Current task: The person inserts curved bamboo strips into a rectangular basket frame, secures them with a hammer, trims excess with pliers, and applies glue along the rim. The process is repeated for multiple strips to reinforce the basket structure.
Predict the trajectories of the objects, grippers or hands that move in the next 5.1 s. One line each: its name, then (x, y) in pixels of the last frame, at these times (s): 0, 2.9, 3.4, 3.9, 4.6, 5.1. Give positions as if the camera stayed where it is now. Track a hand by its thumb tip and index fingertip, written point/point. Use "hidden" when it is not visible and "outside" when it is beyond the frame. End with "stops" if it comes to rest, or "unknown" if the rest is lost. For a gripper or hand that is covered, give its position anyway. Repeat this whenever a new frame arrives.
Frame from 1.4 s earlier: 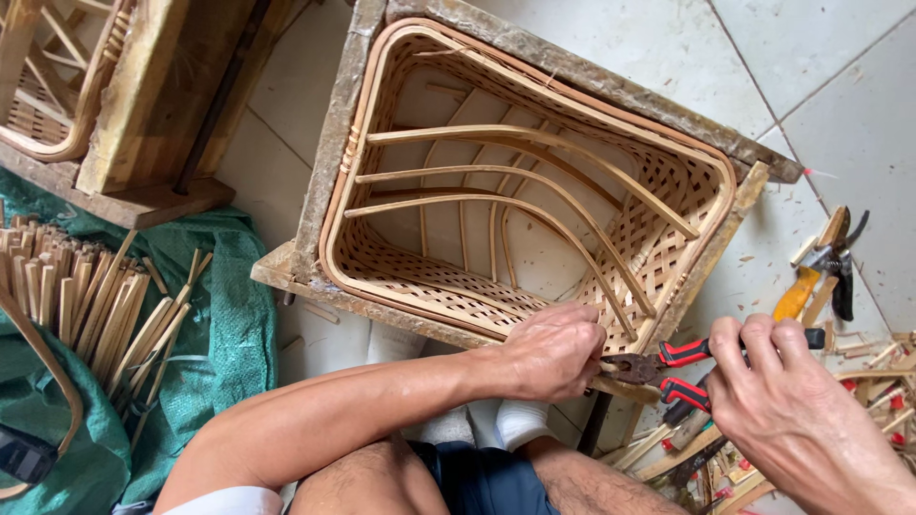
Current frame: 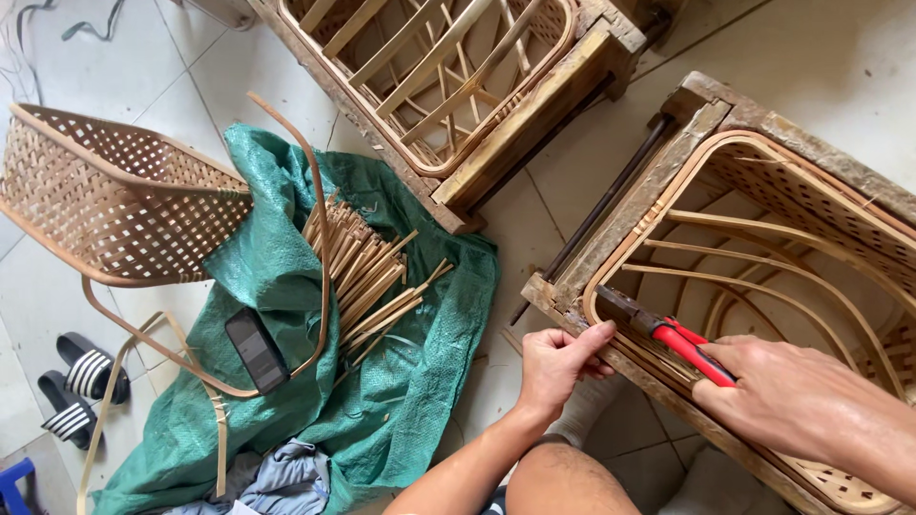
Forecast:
red and black pliers: (661, 329) (903, 490) stops
right hand: (704, 382)/(724, 383) outside outside outside outside outside

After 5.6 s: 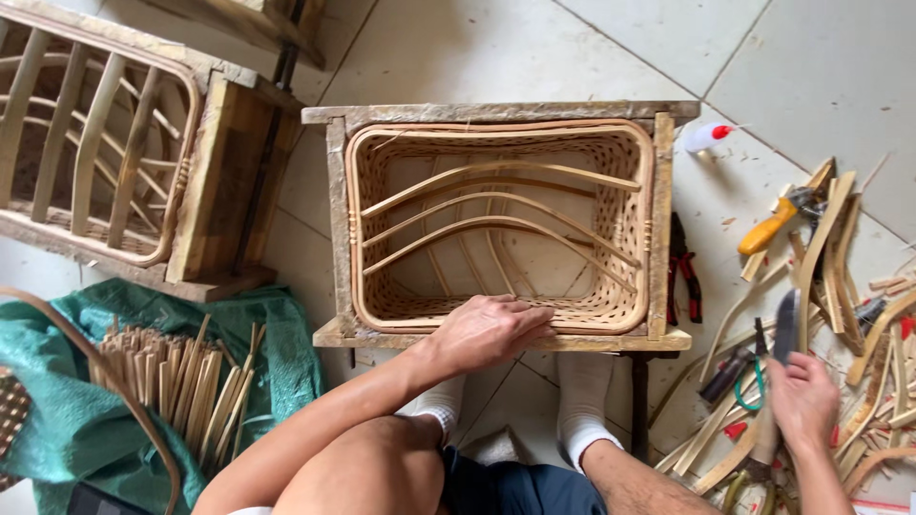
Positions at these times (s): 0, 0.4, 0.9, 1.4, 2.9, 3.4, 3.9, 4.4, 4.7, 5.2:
dark-bladed knife: (779, 365) (672, 388) (622, 354) (612, 356) hidden (823, 331) stops
curved bamboo strip: hidden hidden hidden hidden (839, 285) (640, 239) (611, 223) (619, 228) (594, 231) (608, 186)
left hand: (545, 338)/(543, 312) (544, 334)/(526, 322) (544, 335)/(521, 326) (533, 360)/(551, 288) (541, 336)/(549, 315) (536, 337)/(543, 317) (548, 208)/(569, 177) (577, 132)/(540, 105) (557, 131)/(522, 102) (578, 151)/(536, 90)
right hand: (764, 353)/(785, 354) (674, 430)/(668, 371) (647, 379)/(619, 343) (653, 399)/(620, 352) (813, 277)/(820, 280) (667, 148)/(683, 107) (603, 161)/(611, 137) (607, 159)/(611, 136) (600, 179)/(601, 155) (756, 265)/(792, 257)

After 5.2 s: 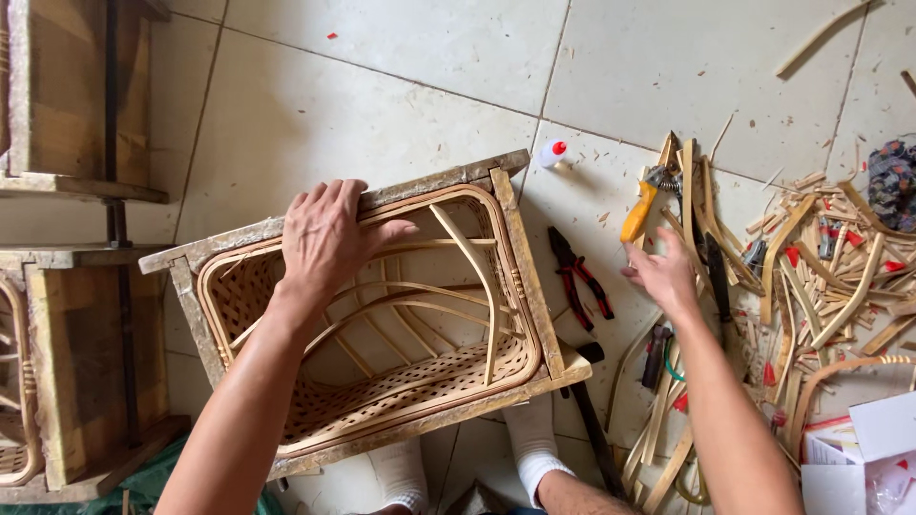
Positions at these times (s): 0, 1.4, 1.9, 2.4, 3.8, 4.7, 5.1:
curved bamboo strip: hidden (429, 294) (415, 294) (417, 293) (379, 284) stops
curved bamboo strip: hidden hidden hidden hidden hidden (737, 219) (726, 300)
left hand: (415, 227)/(356, 183) (393, 431)/(391, 387) (348, 229)/(303, 167) (342, 212)/(318, 189) (369, 437)/(353, 396) (369, 442)/(355, 401) (373, 443)/(356, 400)
right hand: (629, 247)/(657, 227) (404, 191)/(396, 164) (375, 234)/(375, 206) (374, 234)/(371, 211) (747, 310)/(770, 303) (764, 251)/(772, 254) (716, 190)/(718, 180)

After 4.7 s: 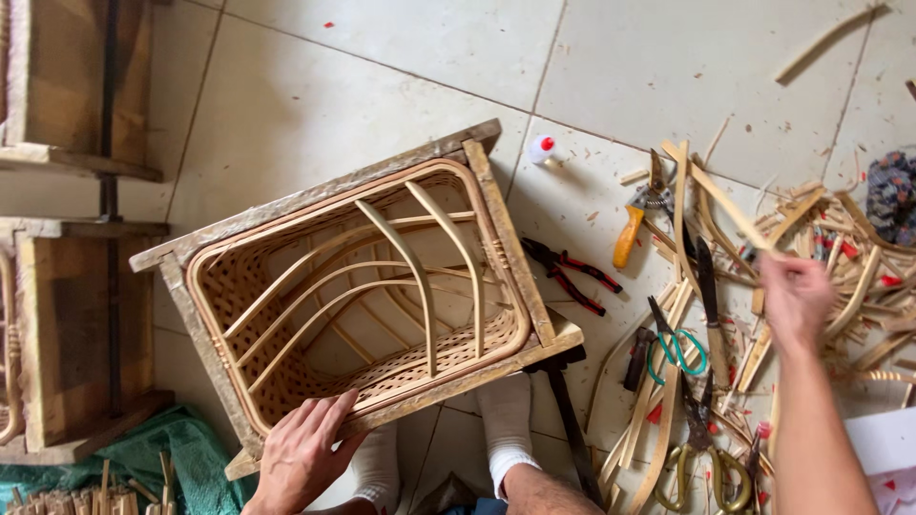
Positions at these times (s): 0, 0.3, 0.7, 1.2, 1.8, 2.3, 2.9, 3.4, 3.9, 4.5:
curved bamboo strip: (744, 226) (728, 302) (360, 313) (348, 310) (360, 318) (363, 308) (356, 320) (348, 297) stops
curved bamboo strip: hidden hidden hidden hidden hidden hidden hidden hidden (697, 168) (180, 359)
left hand: (362, 429)/(350, 388) (366, 431)/(351, 387) (360, 435)/(353, 402) (353, 433)/(350, 403) (350, 438)/(348, 403) (299, 225)/(274, 190) (271, 246)/(303, 206) (269, 376)/(244, 325) (307, 452)/(294, 411) (318, 459)/(299, 419)
right hand: (771, 259)/(779, 263) (723, 190)/(725, 180) (310, 206)/(316, 186) (301, 227)/(303, 200) (317, 232)/(317, 200) (315, 245)/(313, 212) (302, 252)/(305, 235) (604, 185)/(609, 170) (689, 180)/(691, 183) (258, 254)/(241, 215)

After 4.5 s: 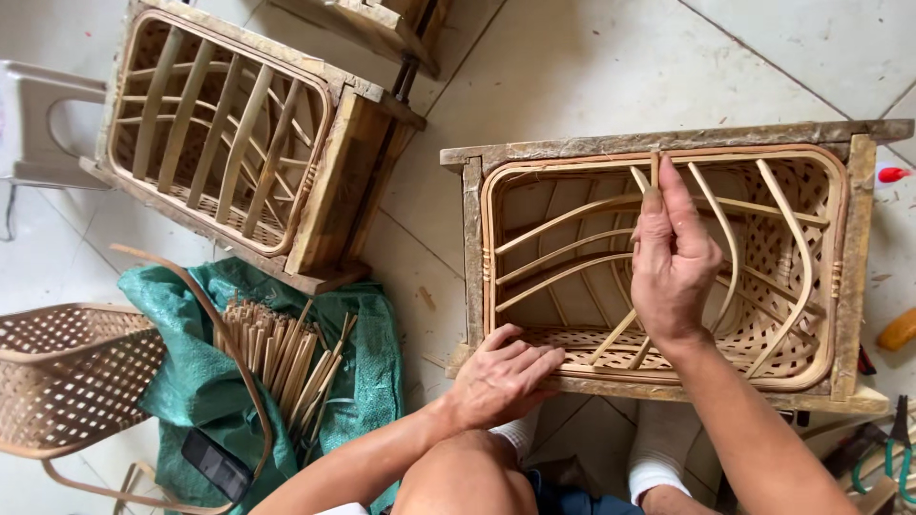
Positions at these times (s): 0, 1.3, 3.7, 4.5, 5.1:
curved bamboo strip: (647, 279) (617, 297) (612, 247) stops
curved bamboo strip: hidden hidden (817, 274) (592, 265) (577, 263)
left hand: (552, 393)/(560, 352) (564, 178)/(616, 153) (516, 369)/(521, 325) (517, 371)/(516, 337) (515, 382)/(513, 336)
right hand: (657, 199)/(668, 155) (606, 207)/(609, 175) (878, 240)/(842, 184) (591, 165)/(581, 139) (563, 184)/(572, 143)

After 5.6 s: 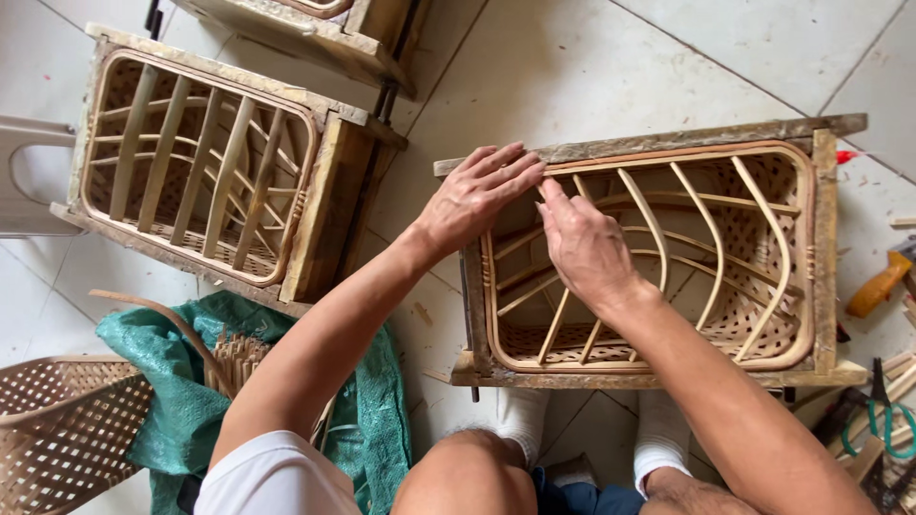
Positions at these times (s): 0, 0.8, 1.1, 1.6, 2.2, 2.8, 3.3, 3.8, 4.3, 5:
hammer: hidden outside outside (785, 485) outside outside outside (264, 408) (162, 469) (526, 140)
curved bamboo strip: (565, 286) (574, 246) stops
left hand: (507, 195)/(542, 166) (524, 300)/(534, 270) (538, 379)/(558, 351) (513, 371)/(557, 354) (513, 373)/(551, 359) (491, 338)/(467, 289) (431, 316)/(452, 294) (427, 312)/(452, 291) (436, 310)/(444, 287) (494, 324)/(469, 272)
right hand: (545, 212)/(547, 183) (603, 238)/(630, 188) (830, 410)/(842, 404) (753, 445)/(775, 440) (780, 444)/(790, 407) (699, 437)/(679, 391) (573, 418)/(545, 372) (533, 328)/(516, 288) (547, 354)/(526, 312) (658, 189)/(649, 151)

